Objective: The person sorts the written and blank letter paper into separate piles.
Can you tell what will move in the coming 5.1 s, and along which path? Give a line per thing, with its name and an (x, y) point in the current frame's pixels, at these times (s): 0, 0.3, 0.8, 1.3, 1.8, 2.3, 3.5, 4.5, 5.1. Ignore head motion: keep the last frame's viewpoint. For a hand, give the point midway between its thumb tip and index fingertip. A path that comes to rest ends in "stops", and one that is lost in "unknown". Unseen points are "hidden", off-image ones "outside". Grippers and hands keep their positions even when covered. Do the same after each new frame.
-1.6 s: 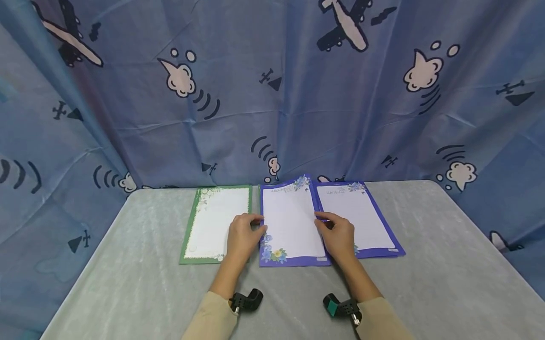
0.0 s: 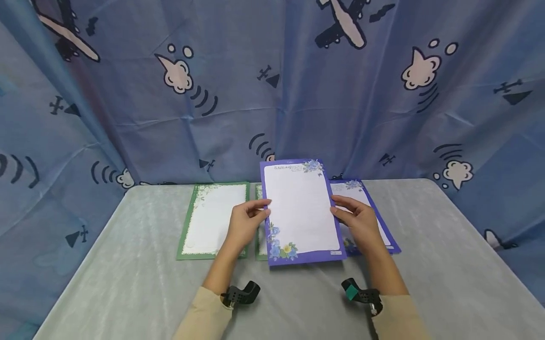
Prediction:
purple-bordered letter paper: (301, 211) (315, 207) (340, 200) (350, 203) (353, 213) (353, 220) (347, 218) (351, 217) (351, 217)
left hand: (280, 205) (292, 198) (316, 191) (329, 197) (332, 207) (336, 217) (336, 218) (332, 215) (285, 214)
right hand: (340, 201) (355, 198) (382, 194) (391, 196) (394, 204) (391, 212) (381, 215) (373, 205) (329, 207)

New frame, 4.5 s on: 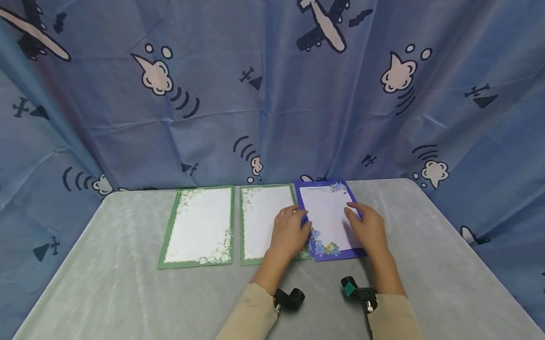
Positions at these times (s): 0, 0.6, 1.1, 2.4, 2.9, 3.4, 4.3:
green-bordered letter paper: (272, 223) (272, 223) (272, 223) (274, 221) (275, 217) (274, 220) (245, 207)
left hand: (317, 216) (270, 216) (256, 217) (260, 215) (258, 211) (256, 206) (226, 196)
right hand: (357, 206) (314, 209) (306, 218) (308, 215) (311, 211) (313, 206) (285, 200)

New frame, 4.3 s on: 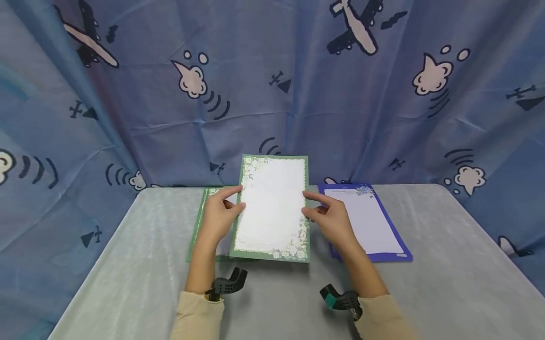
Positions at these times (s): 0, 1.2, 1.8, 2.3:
green-bordered letter paper: (272, 207) (230, 217) stops
left hand: (253, 195) (215, 207) (214, 215) (213, 213)
right hand: (311, 201) (264, 208) (263, 214) (261, 215)

